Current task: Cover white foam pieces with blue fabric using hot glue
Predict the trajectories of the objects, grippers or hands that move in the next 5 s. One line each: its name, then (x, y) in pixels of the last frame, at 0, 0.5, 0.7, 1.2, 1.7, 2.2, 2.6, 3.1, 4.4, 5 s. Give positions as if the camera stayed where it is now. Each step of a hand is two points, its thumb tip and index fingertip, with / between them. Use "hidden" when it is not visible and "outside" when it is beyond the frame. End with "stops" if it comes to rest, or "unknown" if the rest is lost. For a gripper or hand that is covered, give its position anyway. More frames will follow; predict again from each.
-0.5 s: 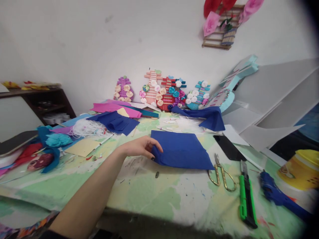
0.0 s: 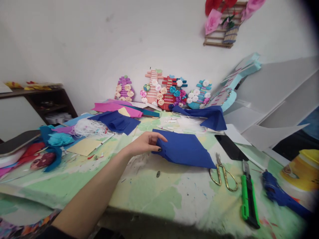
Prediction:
white foam piece wrapped in blue fabric: (182, 149) (182, 149) (180, 147) (178, 148) (177, 144) (182, 138) (185, 141) (184, 142) (182, 144) (180, 145)
gold-handled scissors: (222, 173) (222, 173) (222, 173) (222, 173) (222, 173) (222, 173) (222, 173) (222, 173) hidden (194, 205)
left hand: (163, 150)/(167, 143) (168, 149)/(171, 141) (171, 158)/(175, 154) (166, 162)/(180, 148) (156, 135)/(152, 128) (159, 149)/(161, 137) (163, 152)/(169, 141) (163, 143)/(165, 145) (169, 147)/(163, 133) (172, 155)/(174, 152)

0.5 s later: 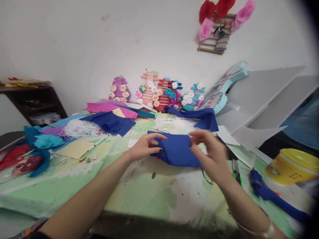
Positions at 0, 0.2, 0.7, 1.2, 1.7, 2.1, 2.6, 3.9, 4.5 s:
white foam piece wrapped in blue fabric: (177, 149) (176, 148) (174, 149) (173, 145) (177, 139) (180, 142) (179, 143) (177, 144) (176, 146)
gold-handled scissors: (207, 178) (207, 178) (207, 178) (207, 178) (207, 178) (207, 178) (207, 178) hidden (188, 203)
left hand: (164, 150)/(167, 142) (167, 159)/(170, 155) (162, 163)/(175, 149) (152, 137)/(148, 129) (155, 150)/(157, 138) (159, 153)/(164, 142) (159, 144)/(161, 146) (165, 148)/(159, 134) (167, 156)/(169, 152)
right hand: (185, 143)/(183, 136) (180, 151)/(172, 148) (183, 184)/(169, 159) (192, 154)/(175, 147) (199, 146)/(195, 137) (196, 145)/(195, 137) (194, 148)/(194, 139) unknown

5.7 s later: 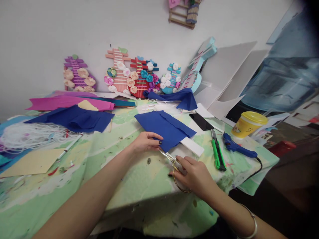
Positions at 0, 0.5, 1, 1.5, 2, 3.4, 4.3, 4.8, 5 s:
left hand: (163, 143)/(163, 139) (164, 145)/(163, 140) (163, 145)/(163, 140) (163, 139)/(164, 140) (163, 137)/(165, 141) (165, 138)/(166, 143) stops
right hand: (173, 172)/(175, 159) (172, 173)/(175, 159) (173, 172)/(175, 160) (173, 171)/(176, 158) (174, 169)/(176, 157) (174, 168)/(177, 166) (172, 169)/(176, 163) stops

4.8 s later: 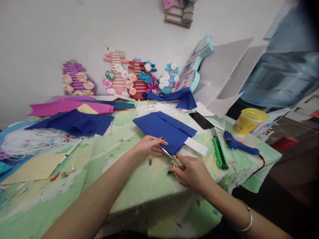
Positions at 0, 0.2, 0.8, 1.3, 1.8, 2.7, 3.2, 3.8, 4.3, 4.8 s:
white foam piece wrapped in blue fabric: (166, 131) (166, 131) (166, 132) (166, 130) (164, 130) (162, 128) (161, 128) stops
gold-handled scissors: (176, 161) (176, 161) (176, 162) (197, 156) (202, 149) stops
left hand: (166, 138)/(168, 144) (165, 138)/(168, 145) (166, 137)/(168, 143) (162, 150)/(163, 138) (160, 138)/(159, 138) (155, 145)/(147, 142) (155, 144)/(152, 149) (161, 141)/(162, 141) (162, 139)/(163, 140) (160, 139)/(159, 139)
right hand: (172, 167)/(175, 162) (173, 166)/(175, 163) (174, 168)/(177, 167) (194, 159)/(194, 153) (203, 147)/(203, 150) (169, 133)/(170, 139) (168, 133)/(165, 137) (168, 135)/(165, 138) (168, 137)/(170, 142) (176, 131)/(172, 133)

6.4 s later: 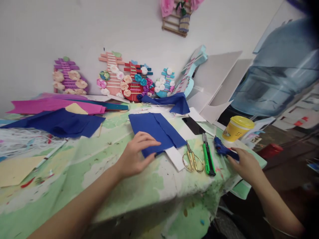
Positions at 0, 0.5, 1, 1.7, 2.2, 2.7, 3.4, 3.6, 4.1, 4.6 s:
blue hot glue gun: (224, 150) (229, 150) (235, 150) (174, 155) (160, 152) (157, 147) (157, 147) (157, 147) (179, 156) (226, 152)

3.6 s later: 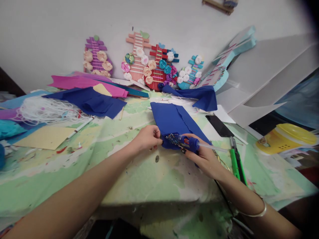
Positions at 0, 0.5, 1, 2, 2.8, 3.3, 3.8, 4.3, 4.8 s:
white foam piece wrapped in blue fabric: (177, 124) (177, 125) (177, 127) (177, 128) stops
gold-handled scissors: (220, 160) (220, 160) (220, 160) (227, 162) (206, 180) (196, 191) (188, 179) (192, 178) (189, 173)
blue hot glue gun: (184, 143) (211, 159) (262, 165) (266, 172) stops
left hand: (159, 143)/(158, 139) (160, 142)/(158, 138) (162, 139)/(160, 135) (164, 142)/(168, 135) unknown
right hand: (185, 150)/(181, 140) (210, 167)/(207, 157) (265, 173)/(261, 163) (226, 163)/(224, 150) (192, 170)/(196, 172) (189, 182)/(194, 178) (183, 175)/(189, 176) (186, 177)/(191, 177) (183, 173)/(188, 173)

